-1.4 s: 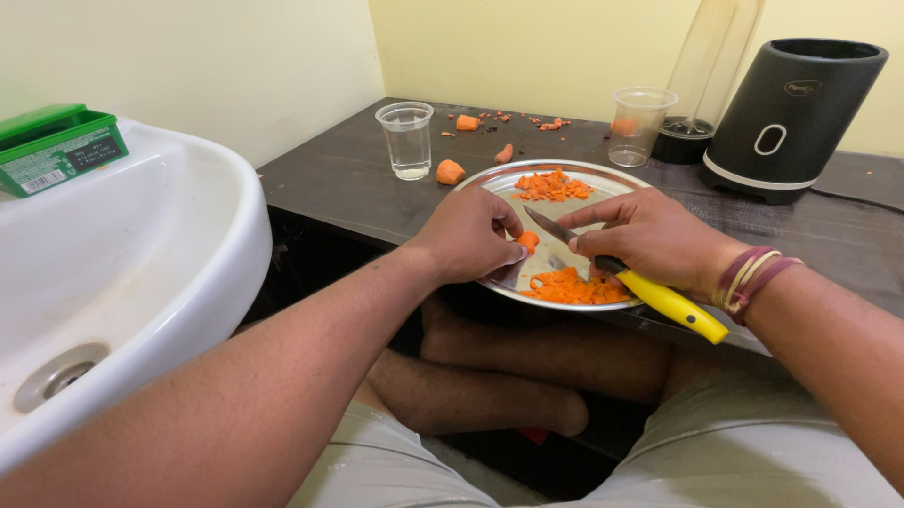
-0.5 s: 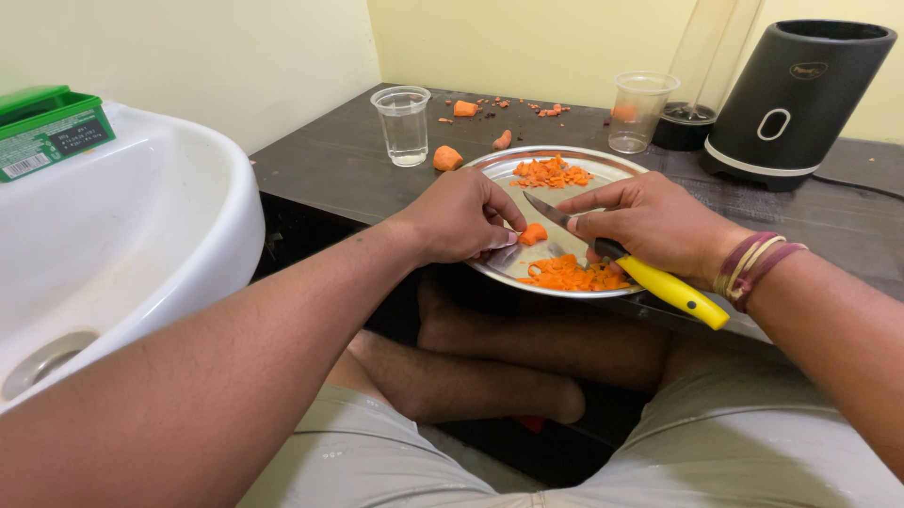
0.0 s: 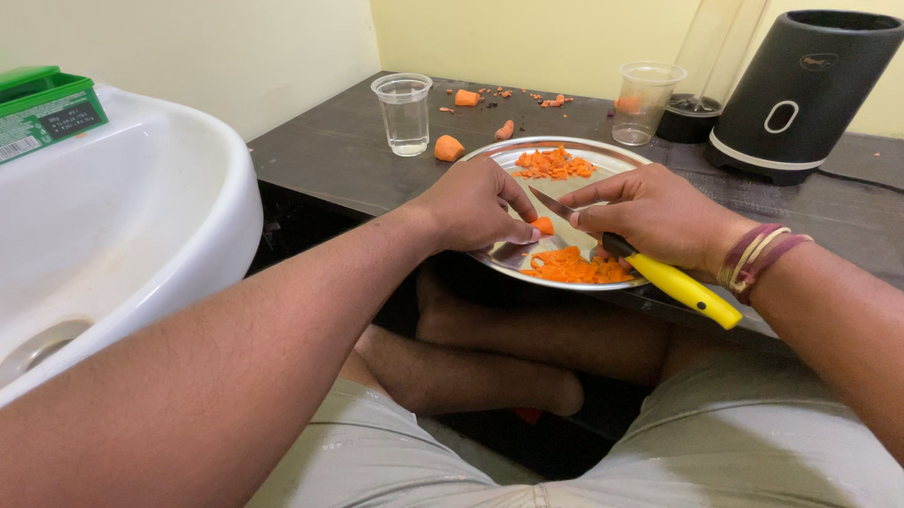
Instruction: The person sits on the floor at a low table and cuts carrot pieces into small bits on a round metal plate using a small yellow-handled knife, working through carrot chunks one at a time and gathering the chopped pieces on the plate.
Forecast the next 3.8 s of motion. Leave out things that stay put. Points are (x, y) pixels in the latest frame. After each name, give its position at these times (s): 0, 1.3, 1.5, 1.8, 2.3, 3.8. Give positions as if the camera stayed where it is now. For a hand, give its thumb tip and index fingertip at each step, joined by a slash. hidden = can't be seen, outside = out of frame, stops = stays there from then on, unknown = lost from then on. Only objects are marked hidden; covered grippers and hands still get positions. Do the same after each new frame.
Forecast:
left hand: (532, 241)/(528, 221) (520, 228)/(523, 223) (517, 227)/(523, 219) (518, 228)/(524, 219) (517, 229)/(521, 222) (537, 234)/(525, 224)

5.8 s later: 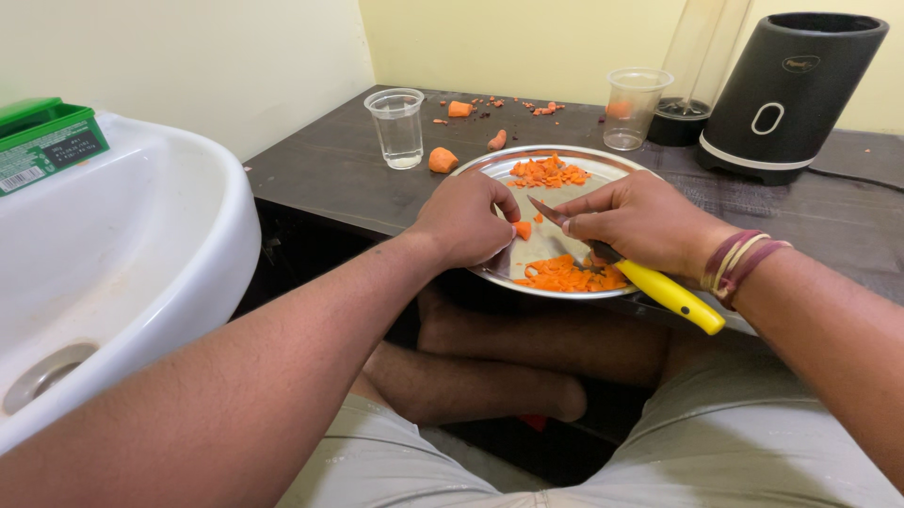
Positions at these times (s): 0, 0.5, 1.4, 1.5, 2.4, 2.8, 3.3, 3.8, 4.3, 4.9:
yellow-handled knife: (624, 265) (623, 263) (638, 269) (643, 262) (650, 219) (671, 217) (667, 235) (608, 253) stops
small carrot chunk: (523, 230) (523, 225) (505, 216) (503, 215) (503, 215) (503, 215) (503, 215) (503, 215) (503, 216) (517, 220)
left hand: (503, 229)/(513, 223) (513, 234)/(505, 232) (537, 195)/(515, 202) (557, 217)/(534, 191) (552, 224)/(550, 221) (539, 223)/(535, 219) (527, 220)/(520, 207) (476, 210)/(486, 195) (489, 214)/(493, 200) (512, 220)/(513, 205)
right hand: (568, 230)/(553, 222) (573, 227)/(564, 222) (557, 259)/(553, 259) (552, 250)/(554, 256) (607, 213)/(611, 218) (627, 206)/(629, 217) (601, 205)/(618, 227) (556, 215)/(562, 239) (570, 208)/(568, 227) (573, 215)/(568, 228)

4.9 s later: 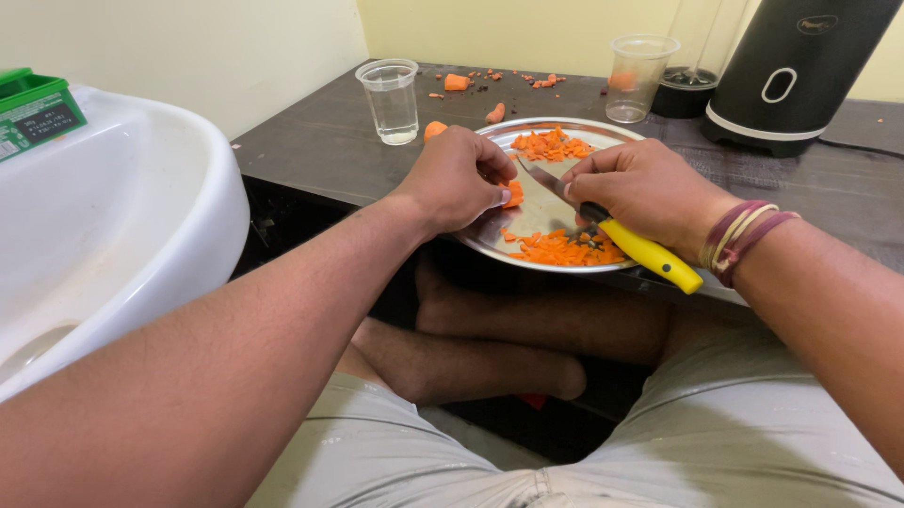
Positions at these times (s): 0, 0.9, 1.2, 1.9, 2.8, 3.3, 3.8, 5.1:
yellow-handled knife: (607, 224) (614, 231) (612, 232) (619, 236) (621, 245) stops
left hand: (507, 196)/(508, 179) (527, 210)/(518, 185) (524, 212)/(515, 197) (520, 204)/(511, 191) (523, 205)/(514, 191) (507, 201)/(505, 196) (511, 207)/(502, 185) (496, 198)/(497, 183)
right hand: (570, 188)/(564, 202) (561, 201)/(554, 202) (563, 203)/(552, 201) (565, 204)/(549, 195) (570, 218)/(554, 210) stops

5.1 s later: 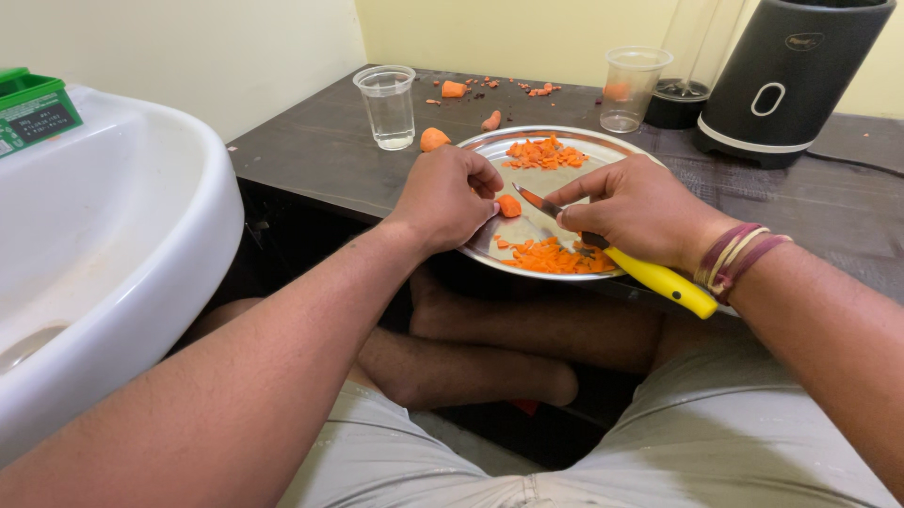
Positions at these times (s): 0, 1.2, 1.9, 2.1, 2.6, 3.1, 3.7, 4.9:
left hand: (493, 205)/(494, 190) (494, 212)/(499, 194) (506, 218)/(496, 207) stops

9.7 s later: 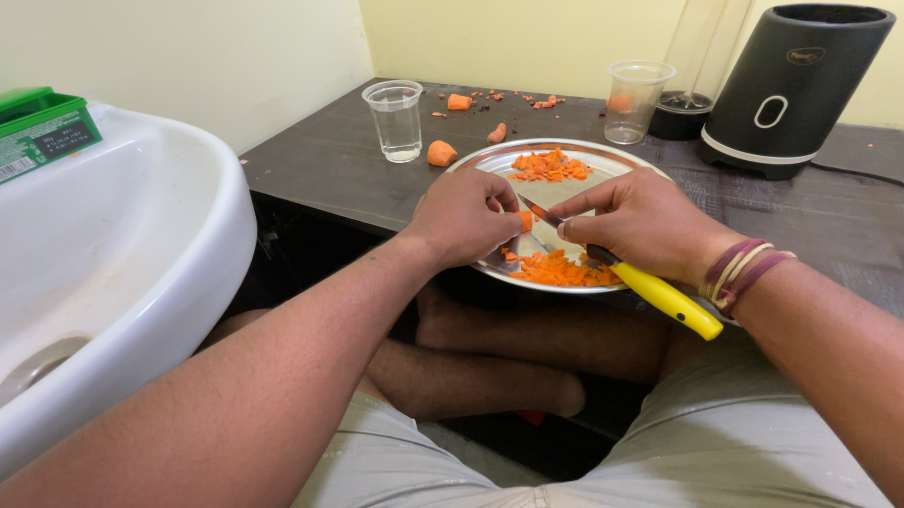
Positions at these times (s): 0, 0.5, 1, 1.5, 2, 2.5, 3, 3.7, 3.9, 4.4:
left hand: (516, 226)/(506, 224) (512, 227)/(509, 220) (516, 223)/(510, 220) (518, 224)/(508, 221) (513, 222)/(511, 214) (508, 219)/(511, 214) (493, 221)/(506, 213) (515, 229)/(511, 215) stops

